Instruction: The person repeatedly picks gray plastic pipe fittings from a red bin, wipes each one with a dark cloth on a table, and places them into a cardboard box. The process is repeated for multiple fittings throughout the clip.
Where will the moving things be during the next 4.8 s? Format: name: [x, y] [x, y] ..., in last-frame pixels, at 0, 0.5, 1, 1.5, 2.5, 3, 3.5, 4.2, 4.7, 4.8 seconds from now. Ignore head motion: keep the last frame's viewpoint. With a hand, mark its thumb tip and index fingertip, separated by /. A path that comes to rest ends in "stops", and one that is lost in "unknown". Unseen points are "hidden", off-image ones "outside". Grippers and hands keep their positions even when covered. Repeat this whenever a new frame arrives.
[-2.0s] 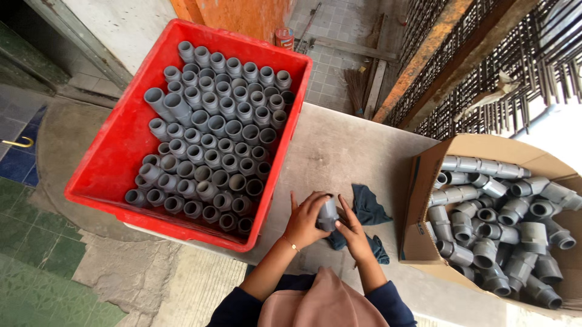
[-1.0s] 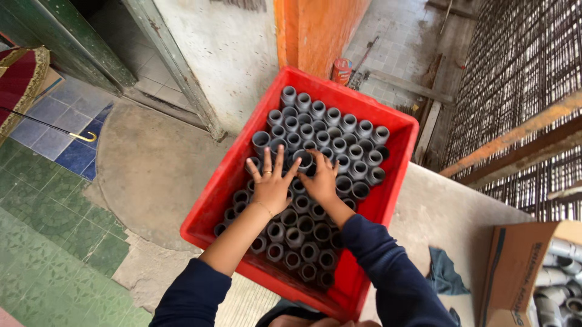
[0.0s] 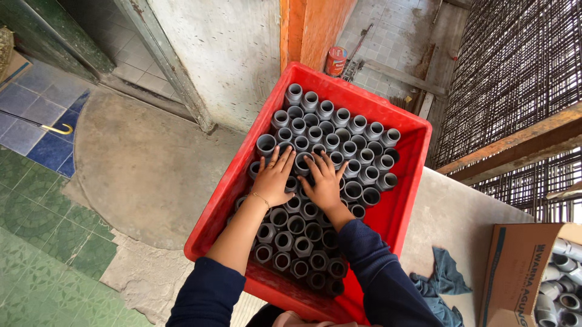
gray plastic pipe fitting: hidden hidden hidden hidden hidden outside outside [401, 290] [408, 292] [407, 291]
left hand: [291, 197]/[294, 153] [295, 196]/[295, 153] [297, 198]/[294, 155] [296, 198]/[299, 156] [543, 320]/[572, 291] outside outside [396, 309]/[401, 275] [409, 312]/[409, 274] [410, 313]/[409, 274]
right hand: [300, 177]/[305, 157] [300, 172]/[308, 159] [305, 172]/[307, 162] [298, 186]/[302, 160] [566, 320]/outside outside outside [422, 316]/[408, 295] [417, 301]/[415, 285] [417, 298]/[415, 284]

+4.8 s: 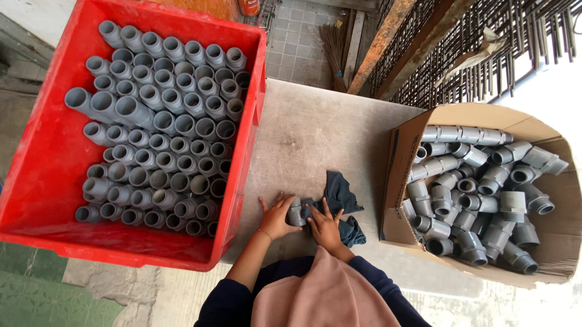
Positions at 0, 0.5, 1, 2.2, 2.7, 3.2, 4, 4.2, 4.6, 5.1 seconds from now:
right hand: [307, 216]/[306, 203] [294, 219]/[291, 205] [307, 210]/[304, 200] [300, 227]/[297, 212] [306, 225]/[303, 213] [306, 218]/[304, 204] [309, 219]/[305, 207] [295, 233]/[289, 221] [296, 230]/[292, 219] [304, 221]/[300, 209]

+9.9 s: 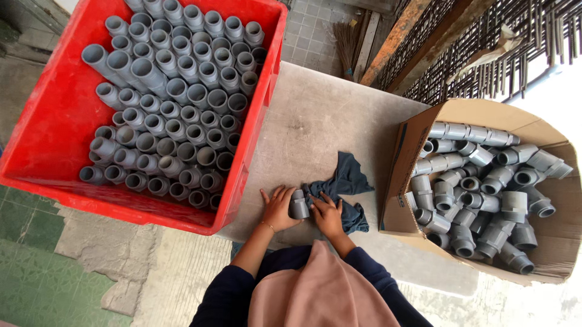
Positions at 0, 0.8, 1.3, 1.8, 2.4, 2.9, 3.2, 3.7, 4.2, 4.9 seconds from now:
gray plastic pipe fitting: [299, 204] [300, 207] [300, 210] [300, 208] [300, 209] [297, 212] [299, 212] [303, 211] [208, 162] [138, 88]
left hand: [299, 222]/[296, 188] [304, 225]/[294, 181] [302, 230]/[300, 183] [303, 227]/[296, 182] [304, 226]/[297, 184] [299, 227]/[290, 184] [301, 229]/[290, 186] [299, 226]/[293, 183] [223, 179]/[213, 141] [161, 111]/[154, 80]
right hand: [312, 204]/[308, 196] [309, 201]/[307, 196] [311, 209]/[308, 200] [311, 206]/[310, 201] [312, 202]/[311, 194] [294, 200]/[293, 194] [306, 198]/[305, 193] [314, 224]/[317, 180] [232, 173]/[233, 133] [166, 76]/[180, 85]

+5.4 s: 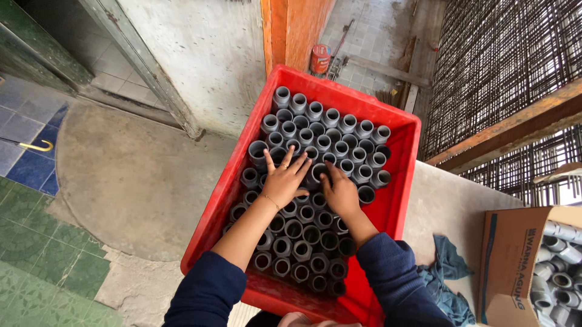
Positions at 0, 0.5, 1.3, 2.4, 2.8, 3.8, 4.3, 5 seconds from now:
gray plastic pipe fitting: hidden hidden hidden hidden hidden [559, 304] [476, 287] [396, 286]
dark blue-gray cloth: [444, 276] [444, 276] [444, 276] [444, 276] [444, 276] [444, 276] [444, 276] [436, 286]
left hand: [306, 194]/[311, 161] [301, 201]/[311, 158] [294, 200]/[310, 160] [443, 260]/[468, 216] [554, 315]/outside [563, 323]/[549, 293] [471, 311]/[471, 264] [395, 303]/[400, 268]
right hand: [322, 176]/[325, 162] [311, 181]/[315, 163] [304, 184]/[314, 160] [452, 247]/[466, 215] [567, 317]/outside [561, 319]/[559, 276] [478, 308]/[481, 264] [401, 293]/[400, 281]

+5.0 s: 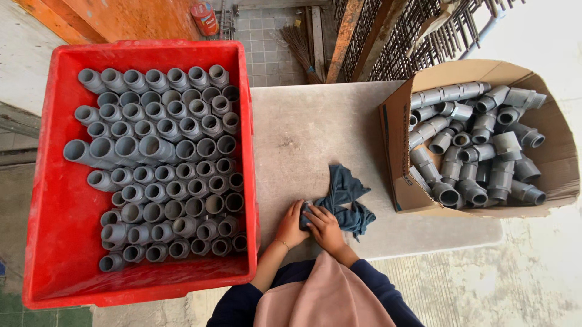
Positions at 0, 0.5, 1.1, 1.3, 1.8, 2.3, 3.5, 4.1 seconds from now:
left hand: [310, 232]/[304, 199] [309, 234]/[301, 200] [313, 232]/[303, 197] [313, 233]/[302, 198] [314, 229]/[297, 198] [313, 234]/[297, 198] [316, 235]/[293, 195] [312, 236]/[297, 197]
right hand: [305, 222]/[302, 212] [315, 207]/[310, 197] [316, 225]/[309, 217] [320, 217]/[316, 210] [306, 220]/[297, 209] [323, 228]/[317, 222] [312, 206]/[307, 201] [313, 233]/[307, 228]

